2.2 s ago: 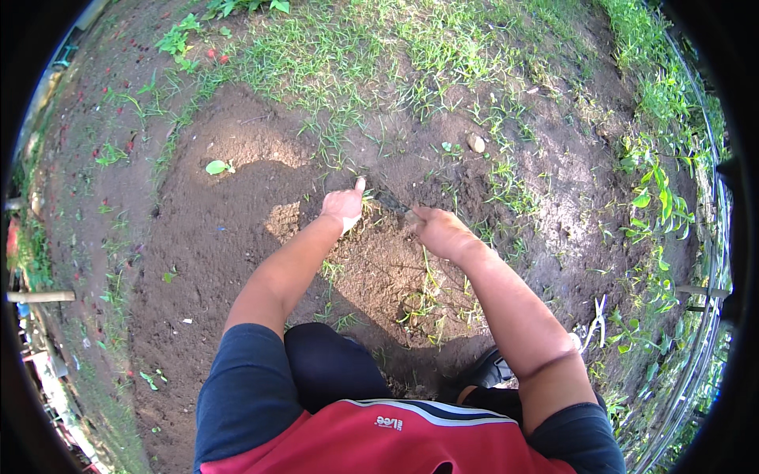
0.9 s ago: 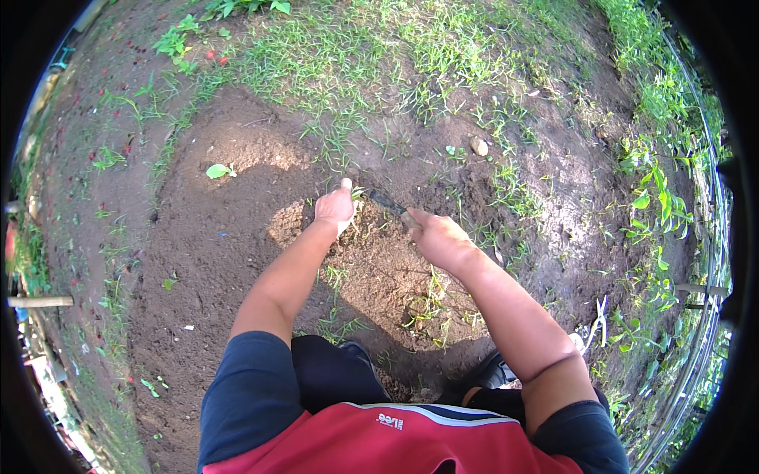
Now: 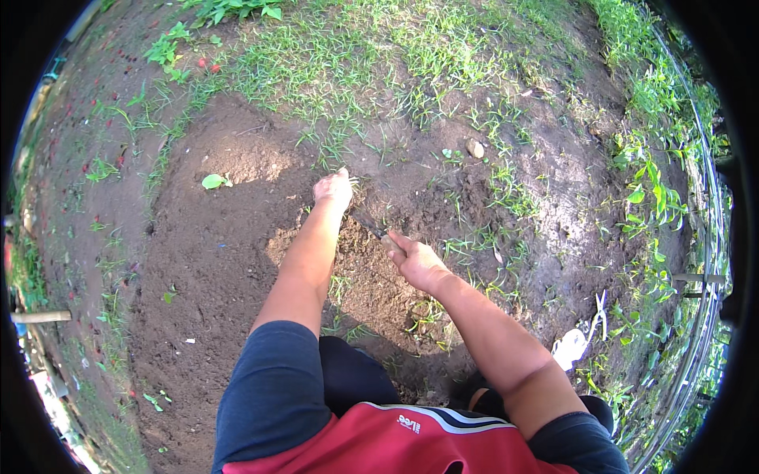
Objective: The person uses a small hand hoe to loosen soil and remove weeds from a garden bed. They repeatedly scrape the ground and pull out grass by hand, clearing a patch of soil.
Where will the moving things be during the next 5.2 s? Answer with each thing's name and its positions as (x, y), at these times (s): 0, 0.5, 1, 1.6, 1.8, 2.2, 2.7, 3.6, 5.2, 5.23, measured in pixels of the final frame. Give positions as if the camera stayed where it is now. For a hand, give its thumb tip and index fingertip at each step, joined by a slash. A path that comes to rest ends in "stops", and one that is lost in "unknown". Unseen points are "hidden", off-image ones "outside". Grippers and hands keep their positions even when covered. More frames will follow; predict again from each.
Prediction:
small hand hoe with wooden handle: (378, 232) (384, 227) (371, 212) (416, 223) (422, 205) (420, 202) (427, 216) (408, 199) (502, 292) (501, 292)
bunch of grass weeds: (350, 185) (330, 206) (333, 185) (350, 189) (370, 191) (394, 186) (394, 171) (387, 165) (436, 265) (435, 265)
left hand: (342, 181)/(340, 178) (319, 205)/(317, 200) (325, 190)/(319, 183) (348, 197)/(343, 190) (368, 197)/(363, 187) (381, 183)/(391, 167) (385, 167)/(383, 163) (377, 158)/(376, 150) (421, 272)/(438, 251) (423, 268)/(437, 247)
right hand: (392, 252)/(392, 235) (404, 246)/(402, 229) (387, 231)/(390, 218) (434, 242)/(433, 226) (439, 223)/(443, 212) (430, 219)/(433, 210) (441, 242)/(443, 224) (419, 218)/(422, 203) (519, 309)/(515, 294) (517, 309)/(513, 295)

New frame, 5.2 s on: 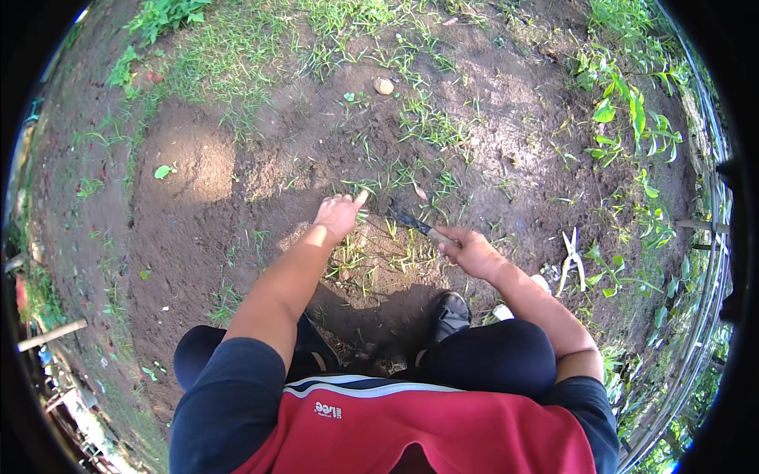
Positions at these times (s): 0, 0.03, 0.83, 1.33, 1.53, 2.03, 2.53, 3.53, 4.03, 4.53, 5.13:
small hand hoe with wooden handle: (420, 226) (419, 226) (404, 217) (407, 211) (400, 212) (409, 214) (439, 209) (425, 223) (431, 223) (426, 223) (432, 197)
bunch of grass weeds: (361, 206) (360, 206) (359, 183) (355, 183) (356, 182) (349, 184) (313, 160) (390, 195) (380, 189) (375, 184) (392, 175)
left hand: (344, 214)/(361, 192) (346, 211)/(361, 188) (350, 182)/(349, 176) (349, 188)/(347, 180) (351, 189)/(348, 177) (344, 187)/(338, 170) (317, 153)/(315, 144) (382, 190)/(382, 183) (376, 180)/(371, 180) (365, 179)/(367, 174) (385, 170)/(384, 167)
right hand: (441, 245)/(441, 229) (439, 245)/(439, 229) (424, 240)/(419, 219) (422, 224)/(419, 211) (415, 227)/(413, 214) (432, 236)/(426, 214) (457, 233)/(456, 214) (439, 242)/(438, 227) (446, 243)/(445, 228) (436, 239)/(437, 222) (446, 220)/(444, 203)

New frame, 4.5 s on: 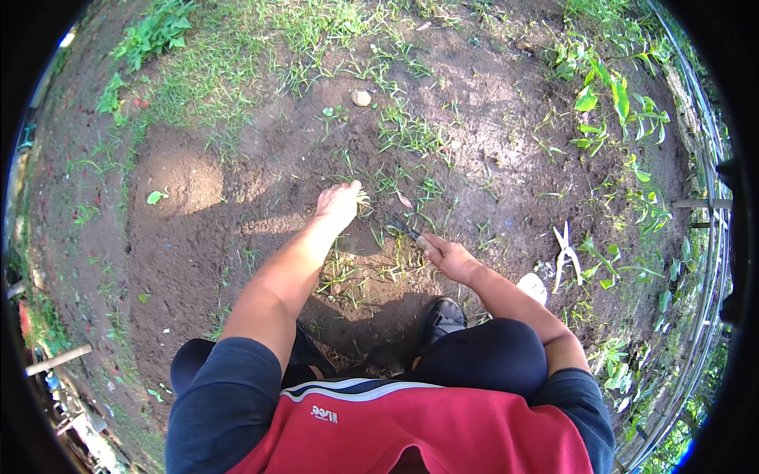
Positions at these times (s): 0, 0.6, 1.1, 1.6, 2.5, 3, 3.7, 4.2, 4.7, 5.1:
small hand hoe with wooden handle: (413, 235) (416, 208) (411, 216) (446, 232) (434, 226) (454, 230) (440, 218) (433, 217) (445, 208) (442, 221)
bunch of grass weeds: (361, 200) (377, 190) (368, 183) (378, 184) (390, 181) (382, 173) (406, 175) (399, 173) (364, 171) (363, 156)
left hand: (350, 196)/(351, 191) (370, 185)/(369, 182) (359, 183)/(356, 178) (368, 189)/(371, 176) (380, 170)/(376, 181) (371, 178)/(378, 166) (396, 172)/(393, 170) (386, 175)/(388, 168) (366, 159)/(364, 146) (363, 157)/(354, 147)
right hand: (424, 251)/(424, 233) (431, 230)/(429, 214) (428, 248)/(423, 220) (459, 257)/(459, 237) (446, 251)/(443, 226) (461, 254)/(464, 230) (450, 241)/(449, 220) (446, 230)/(447, 214) (457, 234)/(457, 211) (454, 245)/(454, 222)

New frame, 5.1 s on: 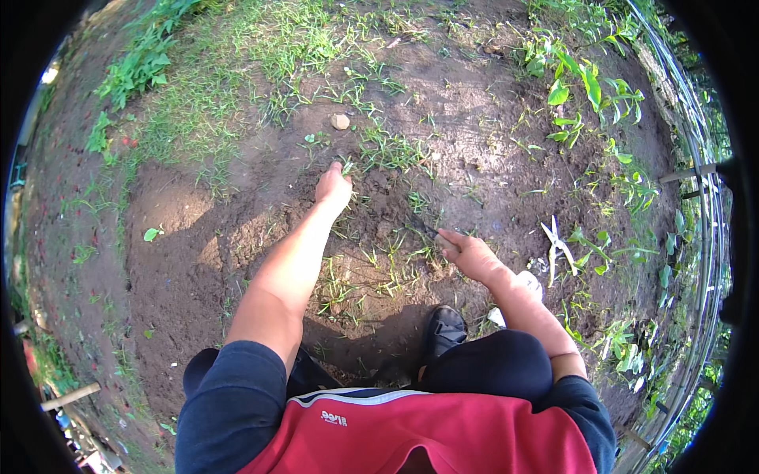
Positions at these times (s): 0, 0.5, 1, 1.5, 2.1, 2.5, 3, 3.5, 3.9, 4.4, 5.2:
small hand hoe with wooden handle: (431, 232) (432, 217) (430, 231) (409, 235) (424, 221) (412, 201) (462, 223) (474, 221) (459, 212) (466, 220) (457, 216)
bunch of grass weeds: (347, 178) (375, 207) (369, 202) (372, 200) (325, 188) (330, 186) (355, 197) (412, 203) (433, 193) (432, 184) (421, 176)
left hand: (348, 179)/(338, 170) (368, 204)/(365, 202) (372, 207)/(365, 194) (375, 205)/(366, 193) (327, 183)/(314, 171) (326, 192)/(322, 176) (348, 202)/(353, 184) (401, 201)/(417, 186) (426, 188)/(433, 178) (424, 178)/(423, 177) (416, 174)/(412, 170)
right hand: (444, 253)/(442, 232) (446, 238)/(442, 218) (443, 239)/(439, 226) (420, 251)/(420, 237) (437, 241)/(433, 218) (427, 223)/(423, 201) (481, 247)/(478, 230) (485, 244)/(489, 234) (467, 234)/(470, 221) (473, 241)/(476, 223) (469, 233)/(467, 217)

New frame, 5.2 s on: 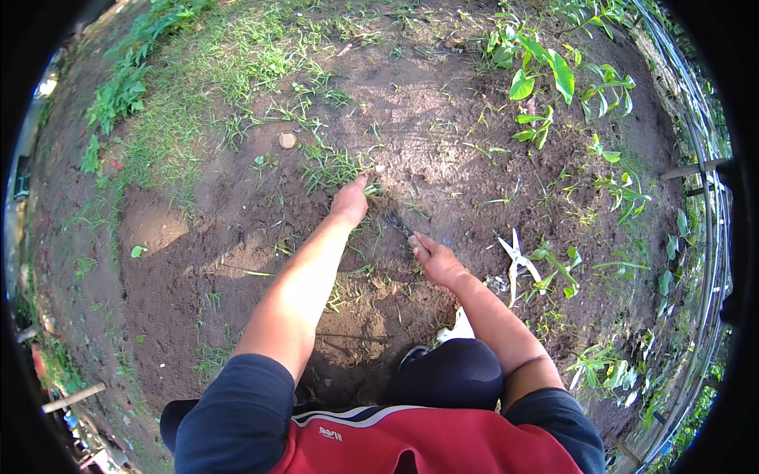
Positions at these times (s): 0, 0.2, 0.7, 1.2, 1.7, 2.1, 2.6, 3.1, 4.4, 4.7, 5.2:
small hand hoe with wooden handle: (404, 231) (411, 226) (439, 268) (419, 279) (412, 279) (439, 278) (416, 263) (409, 264) (410, 259) (407, 264) (414, 278)
bunch of grass weeds: (369, 190) (340, 180) (370, 223) (390, 239) (386, 229) (355, 216) (377, 230) (382, 222) (382, 225) (379, 223) (348, 216)
left hand: (362, 188)/(361, 183) (340, 182)/(337, 166) (359, 230)/(358, 217) (382, 234)/(382, 228) (381, 220)/(377, 216) (342, 223)/(345, 209) (369, 226)/(371, 212) (372, 217)/(374, 213) (373, 219)/(374, 215) (368, 218)/(371, 213) (334, 212)/(337, 204)
right hand: (416, 249)/(418, 231) (423, 245)/(423, 225) (450, 293)/(452, 272) (433, 305)/(435, 282) (421, 303)/(424, 283) (450, 305)/(453, 284) (426, 282)/(427, 263) (417, 290)/(420, 267) (420, 281)/(422, 260) (419, 287)/(419, 269) (426, 300)/(428, 281)

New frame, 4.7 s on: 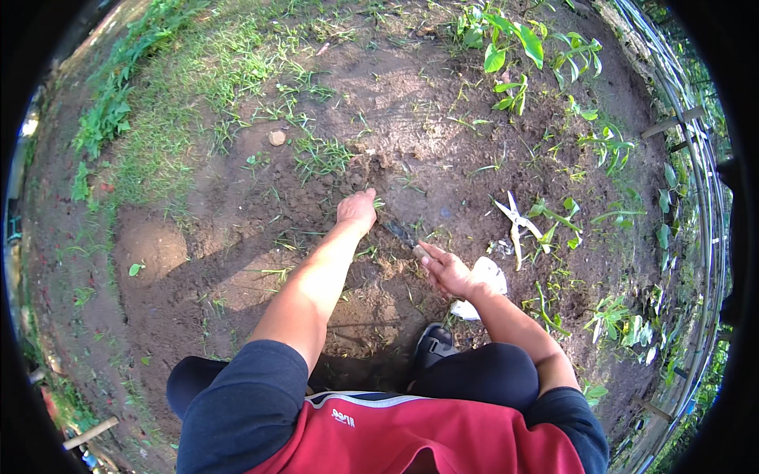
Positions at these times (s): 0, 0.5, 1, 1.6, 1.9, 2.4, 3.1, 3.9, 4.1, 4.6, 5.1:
small hand hoe with wooden handle: (409, 241) (419, 250) (396, 241) (405, 247) (420, 238) (401, 231) (405, 244) (401, 239) (402, 240) (418, 233) (399, 265)
bunch of grass weeds: (376, 206) (344, 202) (363, 216) (358, 215) (327, 217) (361, 214) (360, 204) (362, 202) (360, 201) (324, 206) (312, 218)
left hand: (364, 203)/(367, 198) (330, 199)/(332, 192) (358, 216)/(356, 210) (349, 221)/(349, 212) (325, 217)/(324, 203) (347, 216)/(354, 196) (348, 208)/(350, 201) (353, 206)/(350, 203) (352, 205)/(350, 202) (331, 191)/(325, 180) (312, 220)/(304, 205)
right hand: (425, 261)/(421, 245) (434, 270)/(433, 252) (404, 251)/(407, 240) (423, 274)/(418, 249) (444, 272)/(438, 244) (413, 250)/(414, 235) (417, 264)/(414, 244) (413, 259)/(411, 238) (415, 261)/(412, 239) (433, 260)/(433, 234) (422, 283)/(418, 261)

